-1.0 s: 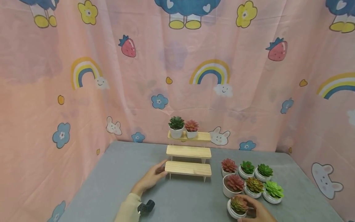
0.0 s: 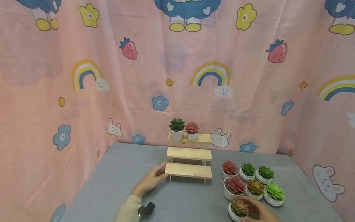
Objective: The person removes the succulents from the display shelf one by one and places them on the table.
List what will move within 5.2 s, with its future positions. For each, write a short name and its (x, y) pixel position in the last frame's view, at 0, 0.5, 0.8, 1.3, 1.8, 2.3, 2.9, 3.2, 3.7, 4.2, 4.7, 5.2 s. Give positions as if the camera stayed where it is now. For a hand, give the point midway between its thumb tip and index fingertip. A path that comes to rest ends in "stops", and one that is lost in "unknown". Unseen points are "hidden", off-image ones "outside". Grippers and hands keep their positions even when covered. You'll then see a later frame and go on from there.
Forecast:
pink succulent in white pot: (192, 131) (192, 131) (192, 131) (192, 131) (192, 131) (192, 131) (192, 131) (192, 131) (192, 131) (193, 132) (198, 131) (204, 134)

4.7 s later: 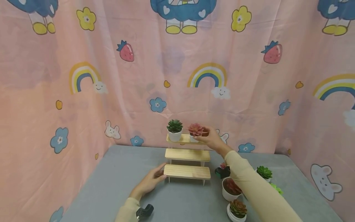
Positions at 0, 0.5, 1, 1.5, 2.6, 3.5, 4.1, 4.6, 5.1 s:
pink succulent in white pot: (196, 132) (202, 135) (211, 141) (220, 148) (246, 175) (256, 192) (259, 202) (259, 207) (259, 212)
right hand: (199, 132) (207, 134) (215, 142) (224, 148) (251, 173) (263, 188) (265, 199) unknown

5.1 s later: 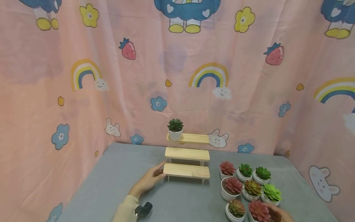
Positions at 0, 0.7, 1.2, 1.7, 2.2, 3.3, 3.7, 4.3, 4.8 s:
right hand: (268, 205) (269, 204) (268, 188) (256, 170) (240, 160) (210, 146) (203, 142) (191, 132) (184, 128)

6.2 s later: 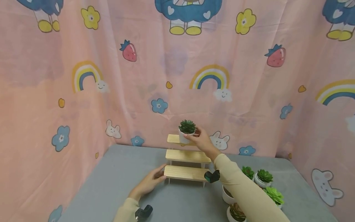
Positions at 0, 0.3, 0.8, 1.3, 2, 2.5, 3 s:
dark green succulent in white pot: (187, 131) (190, 133) (198, 137) (205, 140) (226, 160) (239, 168) (250, 174)
right hand: (192, 130) (197, 131) (207, 135) (214, 139) (235, 156) (247, 165) (261, 171)

